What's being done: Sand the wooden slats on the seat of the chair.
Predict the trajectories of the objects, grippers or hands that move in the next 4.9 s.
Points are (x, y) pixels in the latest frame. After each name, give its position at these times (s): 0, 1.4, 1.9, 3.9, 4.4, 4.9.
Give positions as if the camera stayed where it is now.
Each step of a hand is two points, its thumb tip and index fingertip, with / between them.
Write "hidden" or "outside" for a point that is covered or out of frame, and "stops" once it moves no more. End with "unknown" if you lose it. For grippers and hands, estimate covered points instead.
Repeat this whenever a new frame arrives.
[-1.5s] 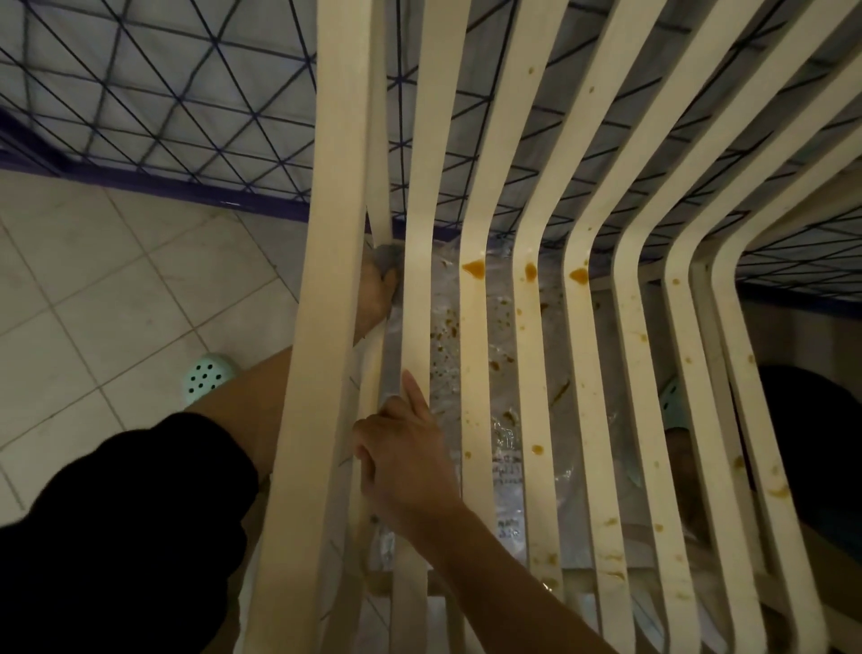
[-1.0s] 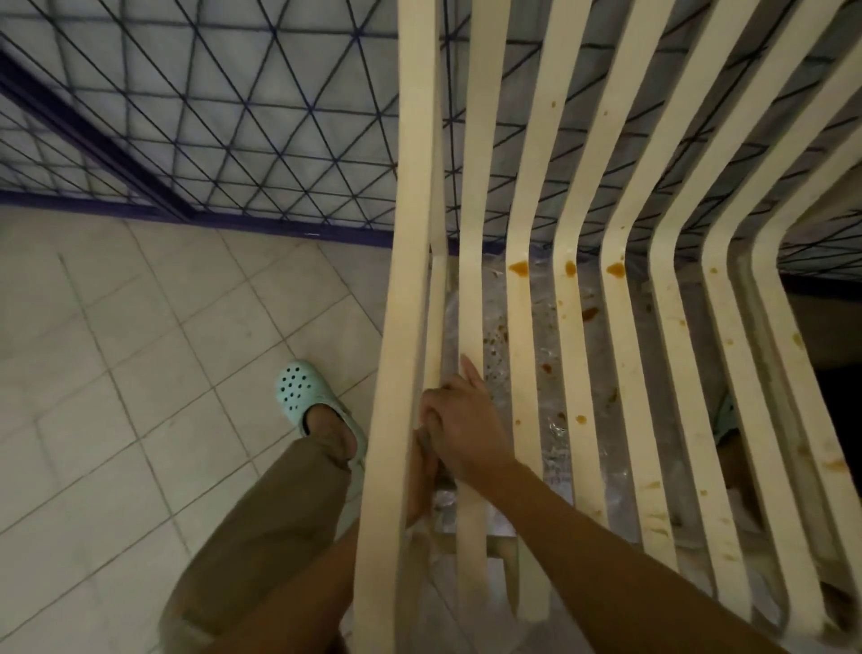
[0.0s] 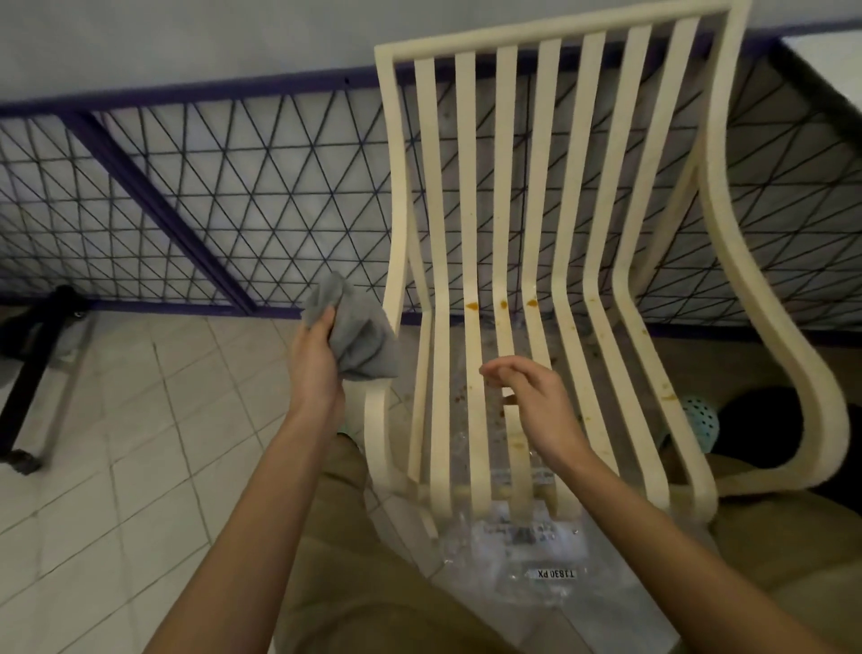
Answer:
gray cloth: (353, 328) (469, 422) (468, 377) (471, 440) (502, 452) (487, 353)
left hand: (330, 306)/(346, 300) (435, 402)/(443, 412) (435, 391)/(441, 408) (472, 446)/(481, 443) (512, 454)/(545, 443) (467, 334)/(496, 335)
right hand: (504, 367)/(480, 369) (469, 479)/(466, 419) (453, 406)/(462, 368) (478, 392)/(483, 367) (534, 367)/(501, 354) (493, 364)/(485, 332)

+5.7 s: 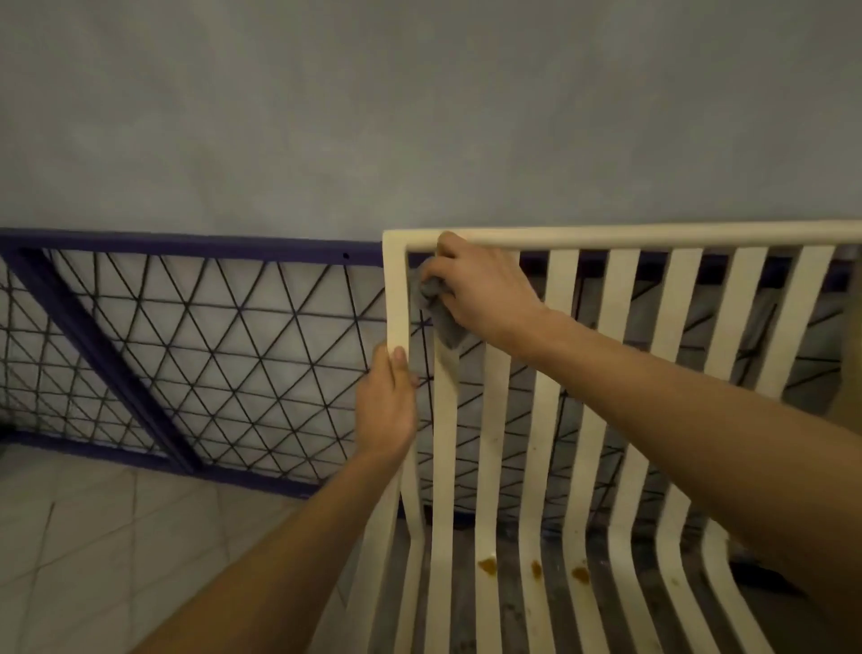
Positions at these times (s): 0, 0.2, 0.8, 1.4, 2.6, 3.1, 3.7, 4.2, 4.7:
gray cloth: (442, 307) (439, 402) (438, 336) (431, 532) outside outside (477, 559) (492, 541) outside
left hand: (396, 344)/(409, 354) (395, 350)/(408, 365) (391, 348)/(407, 361) (388, 350)/(408, 368) outside outside (432, 628)/(436, 634) (438, 627)/(427, 619) outside/(424, 652)
right hand: (434, 287)/(423, 273) (446, 399)/(429, 377) (458, 324)/(442, 313) (450, 537)/(436, 534) outside outside (493, 579)/(473, 537) (487, 578)/(480, 533) outside

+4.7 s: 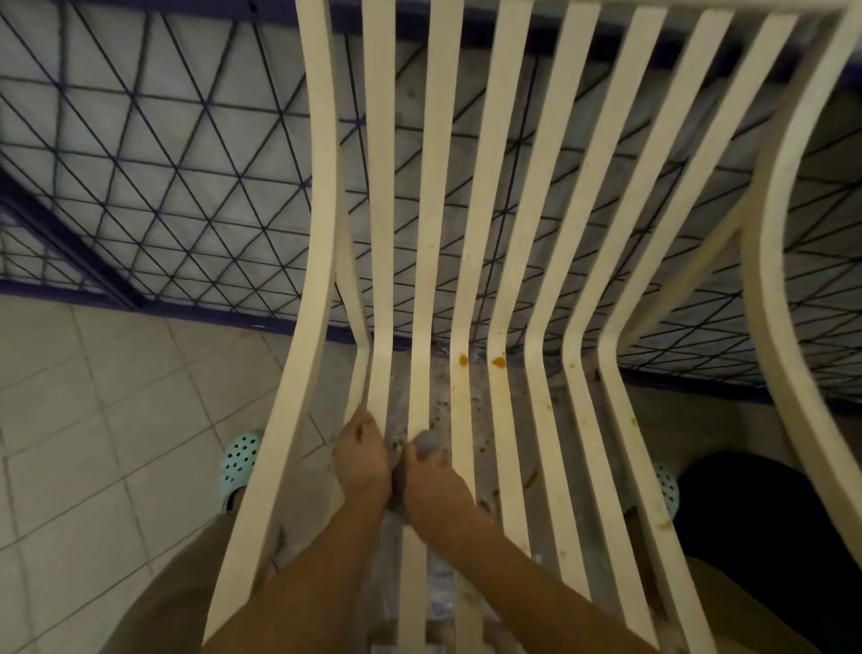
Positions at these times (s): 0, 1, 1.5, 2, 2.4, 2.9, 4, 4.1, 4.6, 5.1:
gray cloth: (415, 458) (478, 643) outside outside outside outside outside outside (506, 557) (411, 513)
left hand: (361, 415)/(368, 414) outside/(472, 633) (430, 637)/(440, 633) outside/(446, 622) outside/(436, 615) (390, 596)/(436, 598) outside/(470, 529) outside/(467, 521) (406, 534)/(390, 481) (357, 468)/(361, 450)
right hand: (399, 490)/(409, 449) (514, 651)/(482, 626) (514, 653)/(513, 610) (496, 651)/outside (512, 627)/(505, 577) outside/(543, 580) outside/(457, 622) outside (528, 540)/(502, 528) (390, 581)/(424, 515)

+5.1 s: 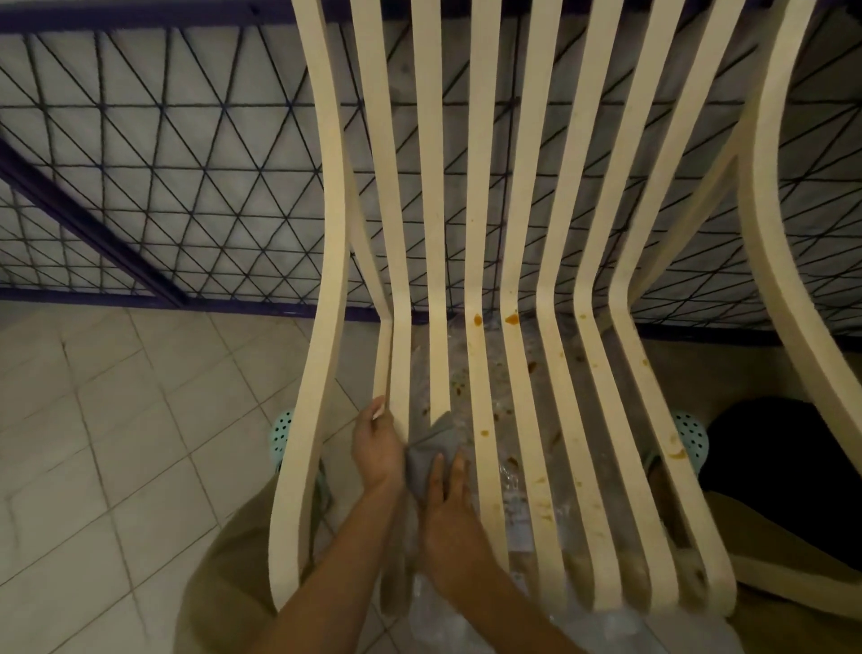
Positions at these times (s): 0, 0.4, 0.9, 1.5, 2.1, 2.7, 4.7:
gray cloth: (436, 452) (434, 341) (424, 306) (425, 169) (417, 66) (412, 23) (425, 443)
left hand: (385, 414)/(388, 400) (390, 339)/(400, 341) (383, 316)/(389, 316) (389, 201)/(365, 190) (363, 120)/(378, 142) (370, 130)/(378, 125) (401, 474)/(410, 467)
right hand: (422, 508)/(448, 452) (414, 366)/(439, 336) (440, 314)/(429, 309) (438, 167)/(429, 173) (422, 78)/(414, 79) (418, 34)/(406, 30) (435, 452)/(422, 458)

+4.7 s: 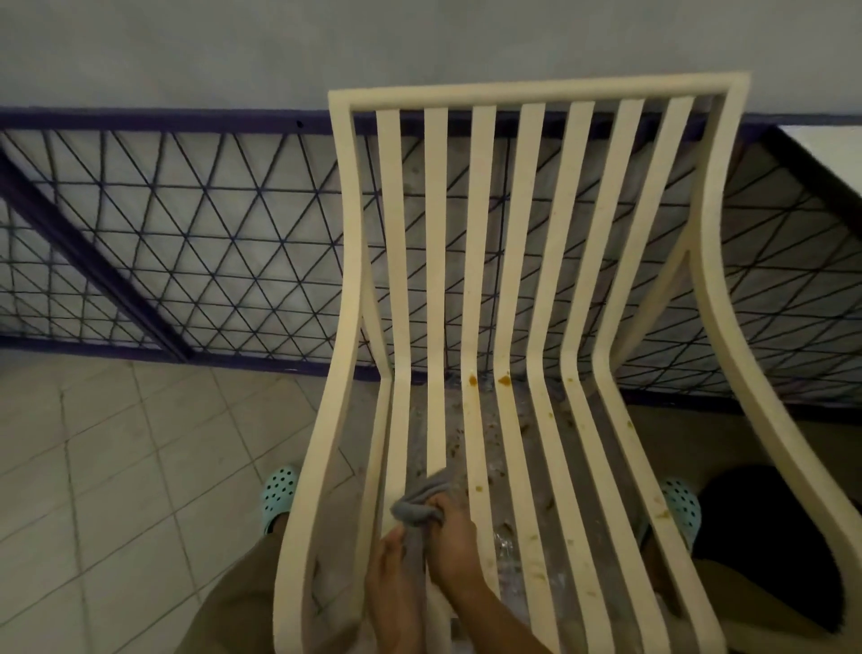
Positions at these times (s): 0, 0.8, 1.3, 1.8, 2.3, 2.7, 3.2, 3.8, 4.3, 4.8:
gray cloth: (423, 502) (480, 625) (509, 630) (482, 619) (468, 576) (476, 518) (477, 561) (476, 560) (469, 471) (467, 512)
left hand: (399, 533)/(408, 527) (435, 618)/(449, 618) (477, 610)/(469, 592) (461, 601)/(455, 560) (435, 552)/(431, 518) (443, 520)/(430, 481) (442, 516)/(435, 480) (447, 518)/(434, 473) stops
right hand: (432, 512)/(420, 517) (481, 653)/(470, 651) (533, 601)/(515, 590) (516, 640)/(515, 564) (467, 607)/(490, 539) (462, 555)/(487, 494) (467, 609)/(490, 542) (479, 536)/(479, 552) (475, 444)/(472, 461) (472, 486)/(471, 502)

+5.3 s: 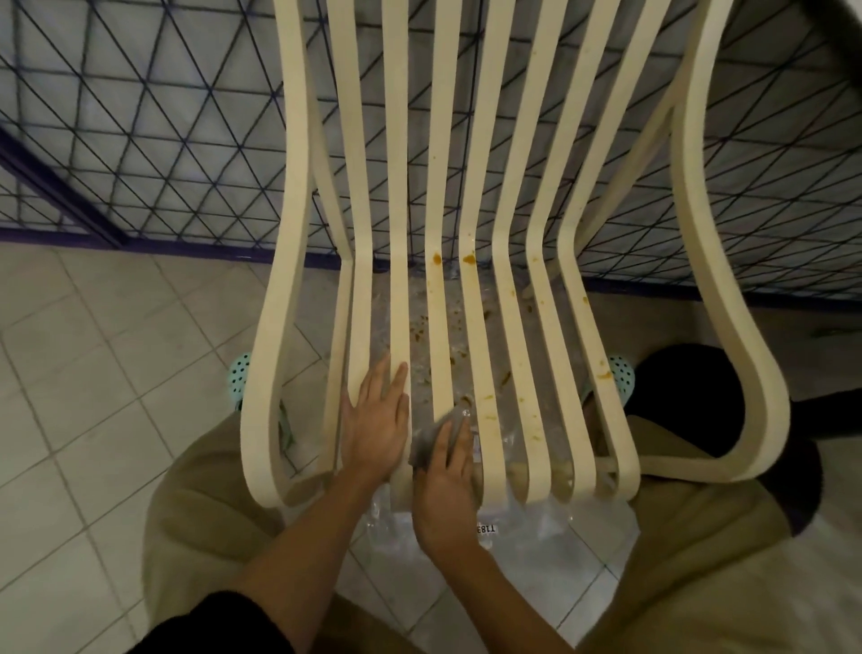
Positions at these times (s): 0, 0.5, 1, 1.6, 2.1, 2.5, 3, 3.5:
gray cloth: (438, 438) (448, 410) (446, 399) (439, 335) (437, 285) (435, 278) (436, 382) (441, 374)
left hand: (404, 392)/(402, 362) (404, 390)/(404, 361) (402, 394)/(400, 365) (408, 399)/(399, 360) (407, 404)/(397, 355) (406, 397)/(399, 353) (402, 395)/(398, 353) (400, 363)/(399, 330)
right hand: (415, 471)/(456, 421) (422, 429)/(422, 393) (425, 458)/(446, 394) (427, 364)/(444, 319) (426, 324)/(442, 274) (429, 318)/(435, 268) (426, 421)/(431, 372) (427, 431)/(425, 369)

